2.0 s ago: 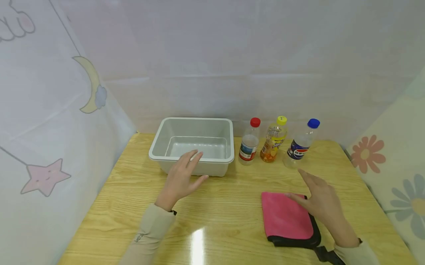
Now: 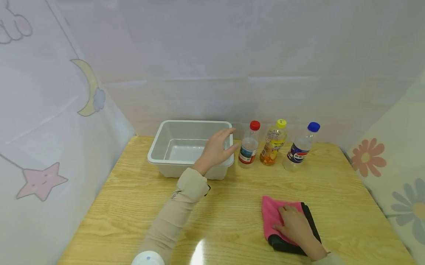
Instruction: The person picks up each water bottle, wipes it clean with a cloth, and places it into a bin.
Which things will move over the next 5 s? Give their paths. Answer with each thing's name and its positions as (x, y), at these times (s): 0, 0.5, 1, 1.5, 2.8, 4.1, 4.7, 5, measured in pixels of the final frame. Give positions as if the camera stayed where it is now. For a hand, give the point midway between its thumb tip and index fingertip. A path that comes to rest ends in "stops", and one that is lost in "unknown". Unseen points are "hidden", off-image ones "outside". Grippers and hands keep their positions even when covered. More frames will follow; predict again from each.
clear water bottle with red cap: (250, 146) (250, 146) (250, 146) (249, 145) (254, 159) (245, 191) stops
pink cloth with black edge: (290, 224) (290, 224) (289, 224) (286, 217) (293, 197) (281, 195) (270, 193) (266, 193)
left hand: (242, 137) (249, 129) (254, 129) (259, 128) (262, 147) (253, 181) stops
right hand: (280, 222) (285, 221) (286, 215) (289, 208) (305, 198) (293, 192) (282, 184) (272, 182)

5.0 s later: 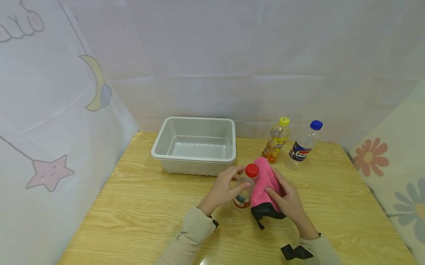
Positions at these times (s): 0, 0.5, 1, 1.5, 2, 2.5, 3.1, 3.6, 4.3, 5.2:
pink cloth with black edge: (267, 189) (262, 192) (261, 192) (261, 197) (260, 202) (262, 202) (266, 196) (267, 193) (264, 193) (261, 199)
right hand: (273, 179) (262, 182) (261, 183) (262, 188) (259, 193) (262, 192) (268, 188) (271, 184) (266, 184) (262, 188)

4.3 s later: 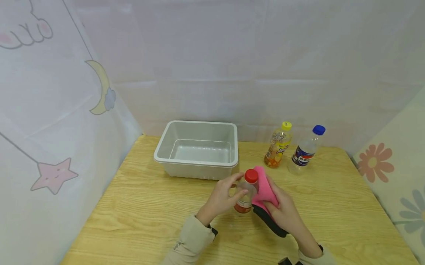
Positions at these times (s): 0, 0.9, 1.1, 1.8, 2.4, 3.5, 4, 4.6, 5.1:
pink cloth with black edge: (266, 198) (263, 203) (263, 205) (262, 207) (266, 206) (268, 200) (266, 200) (264, 204) (262, 209)
right hand: (268, 188) (264, 193) (264, 195) (263, 197) (269, 196) (271, 189) (266, 190) (263, 194) (261, 199)

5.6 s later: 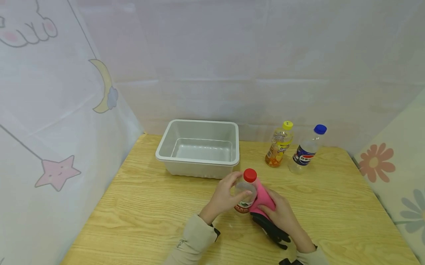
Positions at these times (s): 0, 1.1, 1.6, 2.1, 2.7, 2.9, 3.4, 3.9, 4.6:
pink cloth with black edge: (264, 208) (271, 201) (272, 198) (271, 198) (269, 202) (268, 205) (265, 209) (266, 209) (271, 204)
right hand: (264, 197) (273, 191) (274, 189) (270, 188) (267, 190) (267, 192) (265, 197) (265, 198) (272, 194)

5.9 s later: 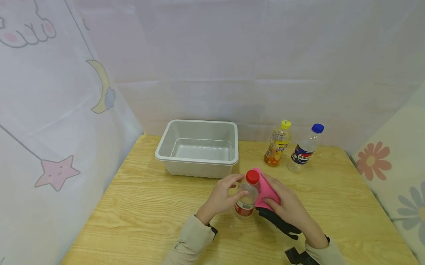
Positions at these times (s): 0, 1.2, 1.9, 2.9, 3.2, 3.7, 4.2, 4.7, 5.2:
pink cloth with black edge: (269, 199) (266, 208) (269, 206) (272, 199) (271, 199) (270, 202) (268, 208) (266, 212) (269, 208)
right hand: (268, 188) (265, 194) (269, 193) (271, 188) (270, 188) (269, 189) (266, 196) (264, 199) (269, 196)

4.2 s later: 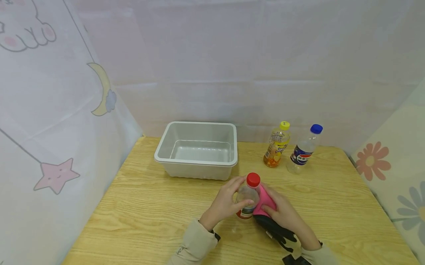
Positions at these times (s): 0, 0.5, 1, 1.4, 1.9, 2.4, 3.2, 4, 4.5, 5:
clear water bottle with red cap: (248, 197) (247, 196) (247, 196) (247, 196) (247, 196) (248, 195) (247, 196) (241, 196) (230, 194) (221, 189)
pink cloth with black edge: (267, 209) (265, 213) (269, 209) (271, 202) (271, 199) (269, 202) (266, 210) (293, 210) (286, 216) (287, 221)
left hand: (257, 191) (254, 190) (251, 190) (251, 189) (250, 188) (253, 190) (253, 190) (245, 191) (234, 188) (223, 185)
right hand: (265, 197) (263, 200) (268, 197) (272, 191) (270, 188) (267, 189) (264, 197) (294, 199) (284, 205) (271, 208)

